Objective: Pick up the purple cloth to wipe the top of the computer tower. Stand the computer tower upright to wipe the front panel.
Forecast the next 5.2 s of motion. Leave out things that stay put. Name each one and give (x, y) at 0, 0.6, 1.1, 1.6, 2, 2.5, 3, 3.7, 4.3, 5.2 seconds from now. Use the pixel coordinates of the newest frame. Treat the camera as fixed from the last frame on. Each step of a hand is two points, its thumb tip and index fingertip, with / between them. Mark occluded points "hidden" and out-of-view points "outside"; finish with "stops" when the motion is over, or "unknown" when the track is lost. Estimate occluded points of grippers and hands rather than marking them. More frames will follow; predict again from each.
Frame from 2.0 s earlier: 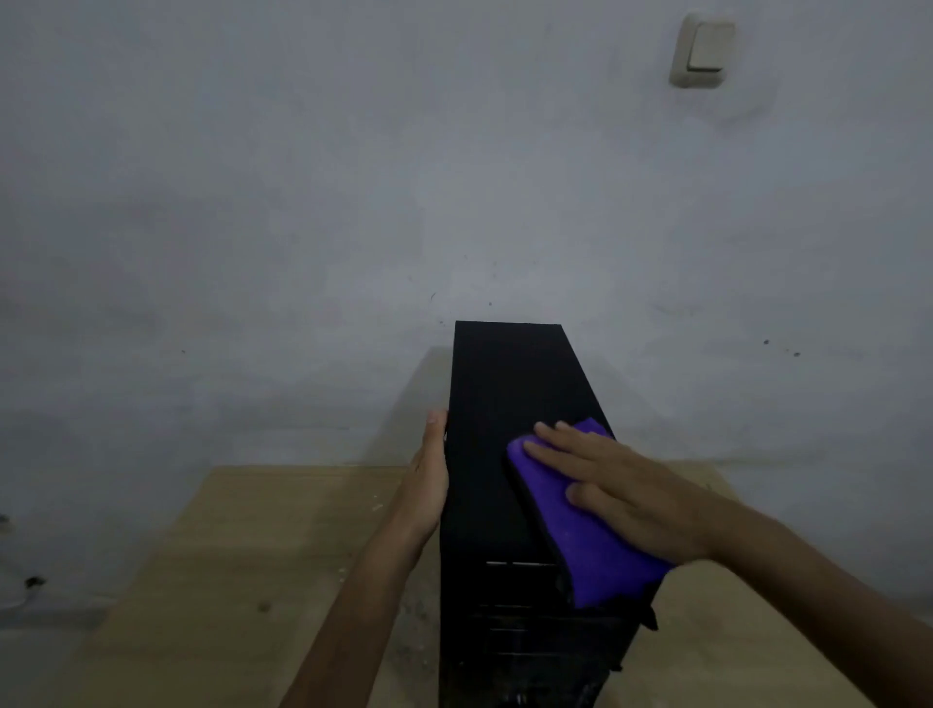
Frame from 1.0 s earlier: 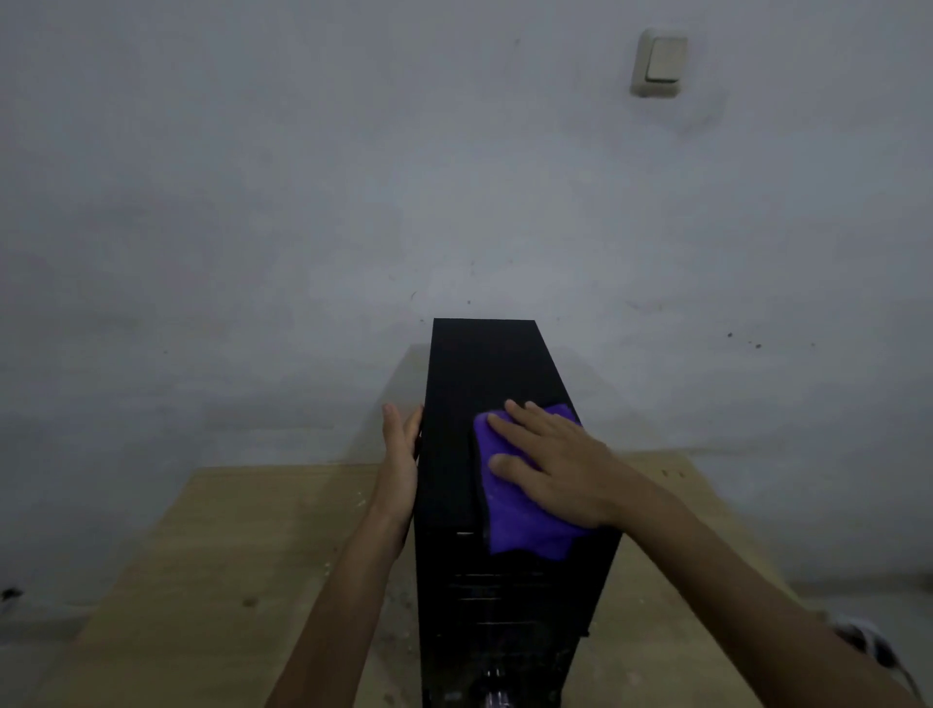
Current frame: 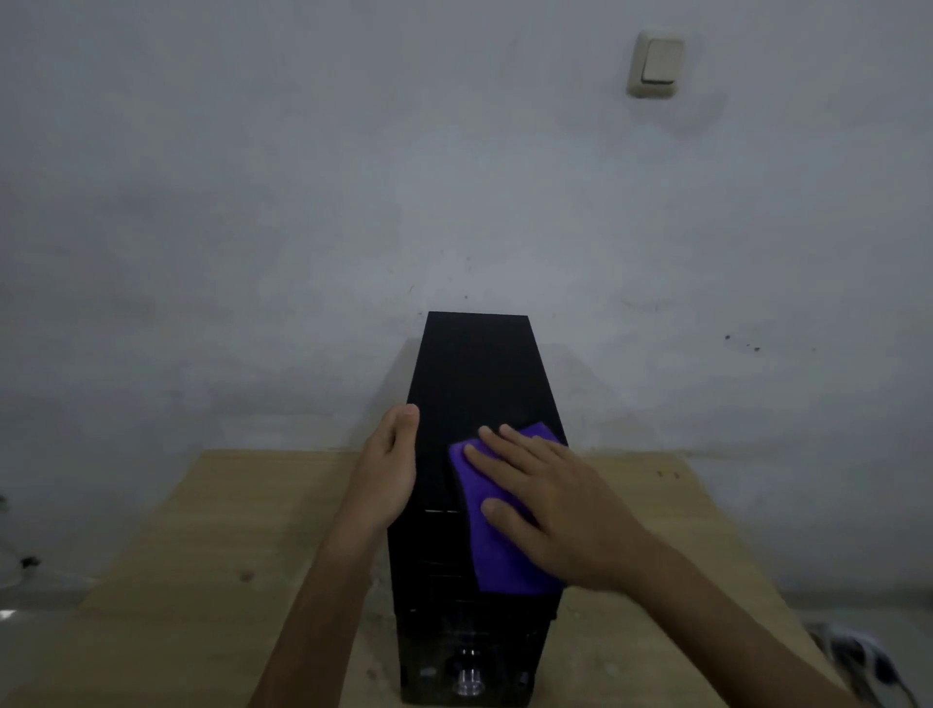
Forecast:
purple cloth: (500, 518) (559, 517) (539, 439) (545, 528) (534, 512) (539, 505) (527, 526) (521, 526) (528, 541) (533, 562)
left hand: (410, 403)/(417, 392) (415, 406)/(433, 406) (404, 410)/(424, 412) (401, 414)/(425, 412) (405, 415)/(423, 412) (404, 415)/(425, 411) (406, 414)/(424, 411) (410, 450)/(415, 405) (394, 496)/(425, 430) (386, 471)/(413, 431)
right hand: (482, 494)/(467, 438) (542, 455)/(529, 421) (513, 403)/(515, 372) (533, 476)/(527, 426) (518, 457)/(523, 414) (517, 443)/(526, 402) (544, 490)/(534, 423) (538, 473)/(528, 441) (559, 499)/(547, 461) (572, 531)/(569, 485)

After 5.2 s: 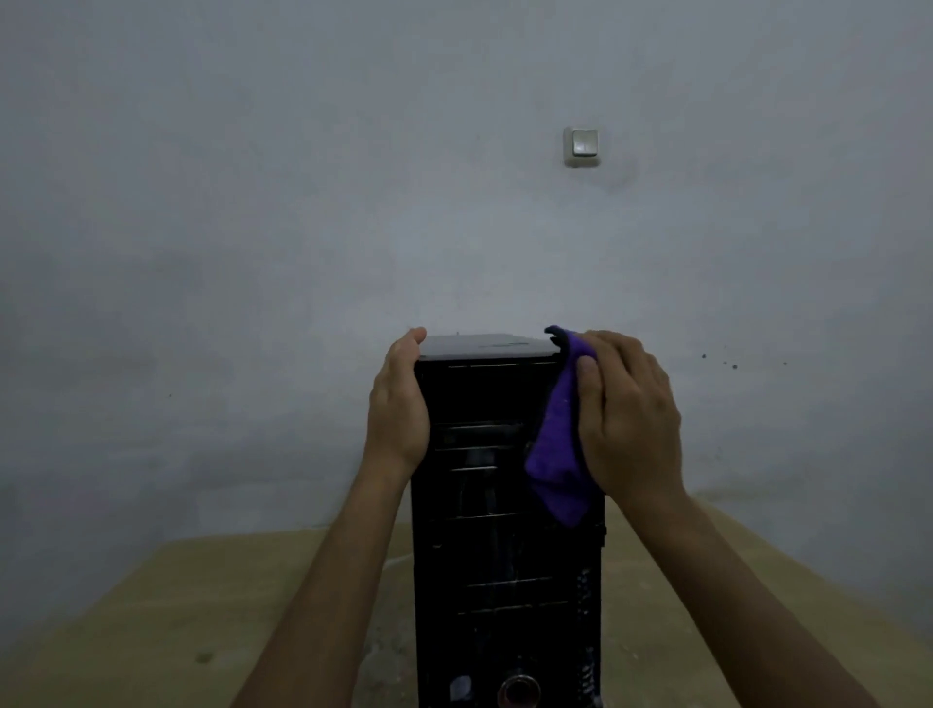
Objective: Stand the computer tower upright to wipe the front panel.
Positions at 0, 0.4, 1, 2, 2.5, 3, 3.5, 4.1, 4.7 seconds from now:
purple cloth: (561, 431) (493, 424) (526, 419) (573, 448) (577, 499) (577, 560) (578, 520) (576, 548) (577, 564)
left hand: (402, 341)/(424, 328) (393, 347)/(425, 330) (392, 346)/(424, 331) (394, 353)/(406, 334) (408, 396)/(408, 367) (403, 413)/(402, 380) (411, 467)/(412, 432) (406, 474)/(407, 440) (410, 551)/(407, 515)
right hand: (592, 357)/(581, 342) (474, 365)/(474, 344) (516, 359)/(518, 345) (584, 393)/(585, 338) (584, 483)/(613, 422) (586, 532)/(609, 467) (587, 491)/(608, 430) (584, 526)/(608, 466) (585, 538)/(607, 477)

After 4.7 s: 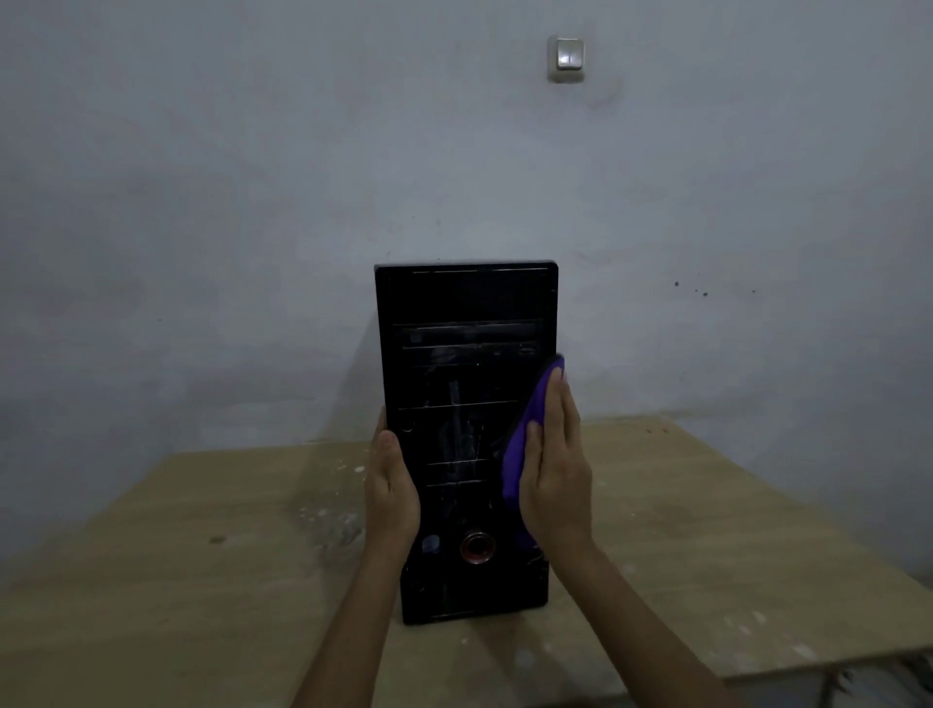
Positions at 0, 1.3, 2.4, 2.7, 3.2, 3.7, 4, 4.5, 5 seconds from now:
purple cloth: (526, 442) (525, 533) (543, 494) (540, 503) (542, 468) (547, 497) (542, 493) (547, 501) (538, 499)
right hand: (535, 422)/(556, 371) (540, 519)/(553, 466) (556, 485)/(554, 426) (553, 489)/(559, 429) (550, 479)/(552, 414) (566, 486)/(570, 426) (558, 478)/(566, 418) (571, 472)/(588, 417) (546, 507)/(554, 446)

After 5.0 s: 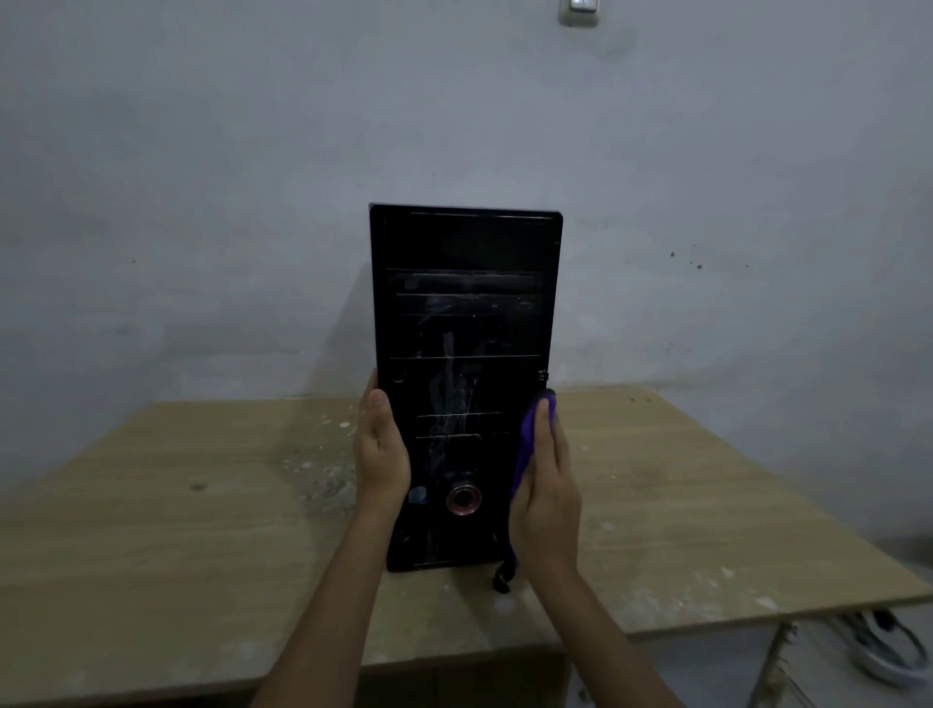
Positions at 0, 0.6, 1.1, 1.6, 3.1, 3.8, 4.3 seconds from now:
purple cloth: (526, 455) (524, 459) (522, 479) (520, 502) (515, 536) (524, 550) (519, 558)
left hand: (373, 397)/(374, 381) (373, 394)/(374, 381) (386, 475)/(379, 456) (390, 506)/(381, 479) (390, 508)/(381, 484) stops
right hand: (534, 464)/(545, 403) (527, 476)/(540, 411) (528, 494)/(538, 427) (530, 502)/(545, 437) (527, 565)/(525, 497) (536, 564)/(542, 507) (530, 587)/(528, 531)

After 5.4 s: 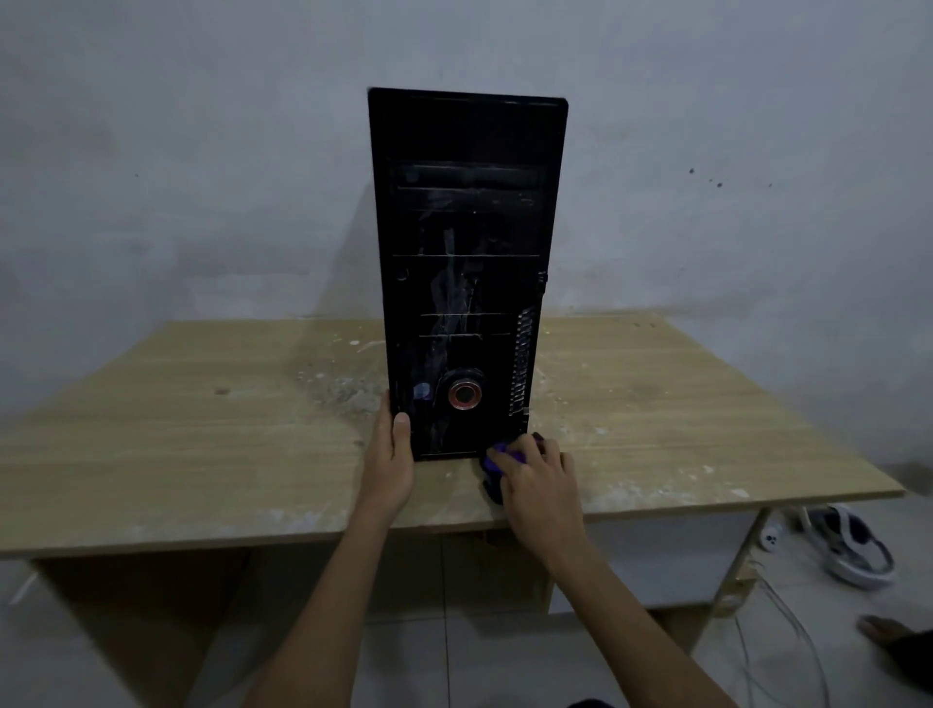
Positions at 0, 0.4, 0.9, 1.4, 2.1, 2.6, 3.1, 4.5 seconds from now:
purple cloth: (503, 466) (502, 466) (509, 459) (500, 468) (471, 410) (457, 346) (458, 312) (450, 312)
left hand: (402, 413)/(392, 386) (402, 413)/(391, 388) (401, 418)/(391, 392) (396, 430)/(387, 405) (478, 302)/(459, 322) (423, 234)/(436, 251) (417, 180)/(407, 195) (362, 207)/(393, 200)
right hand: (508, 482)/(497, 458) (485, 481)/(490, 456) (493, 477)/(499, 471) (505, 450)/(482, 424) (477, 322)/(474, 308) (477, 239)/(462, 243) (465, 177)/(448, 170) (455, 256)/(460, 159)

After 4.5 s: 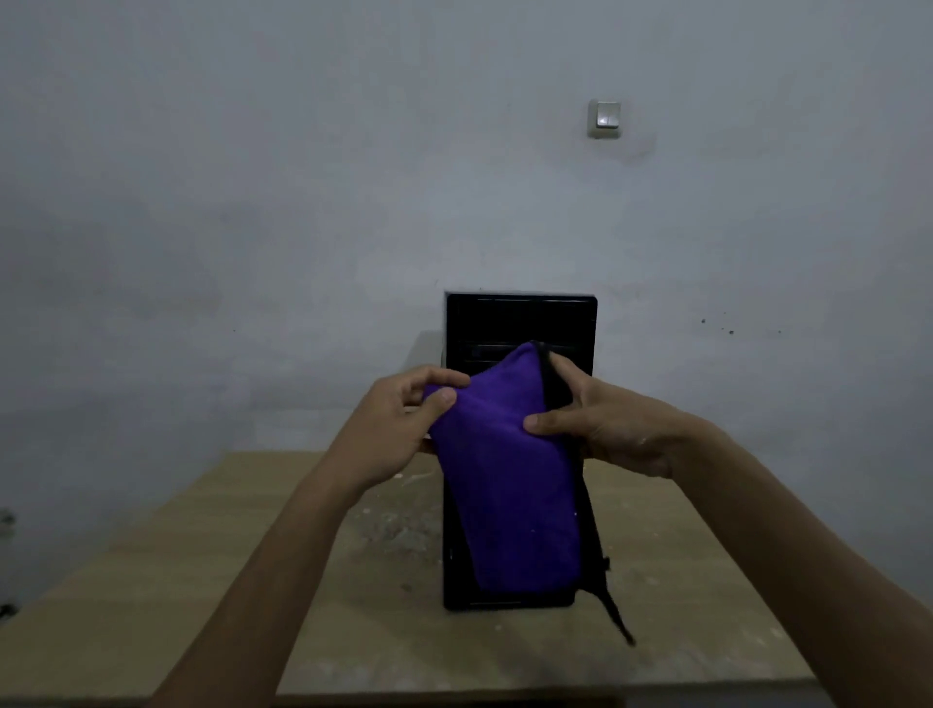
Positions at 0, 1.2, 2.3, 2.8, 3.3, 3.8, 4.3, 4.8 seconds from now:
purple cloth: (515, 470) (489, 355) (495, 340) (493, 367) (489, 384) (482, 364) (487, 390) (486, 387)
left hand: (447, 386)/(470, 380) (460, 274)/(447, 283) (531, 307)/(520, 267) (488, 337)/(461, 295) (473, 339)/(444, 294) (468, 317)/(454, 280) (485, 350)/(444, 310) (480, 342)/(459, 298)
right hand: (519, 425)/(518, 347) (536, 291)/(537, 304) (579, 314)/(601, 279) (579, 333)/(603, 301) (580, 334)/(607, 302) (580, 335)/(606, 304) (577, 336)/(605, 304) (579, 344)/(604, 311)

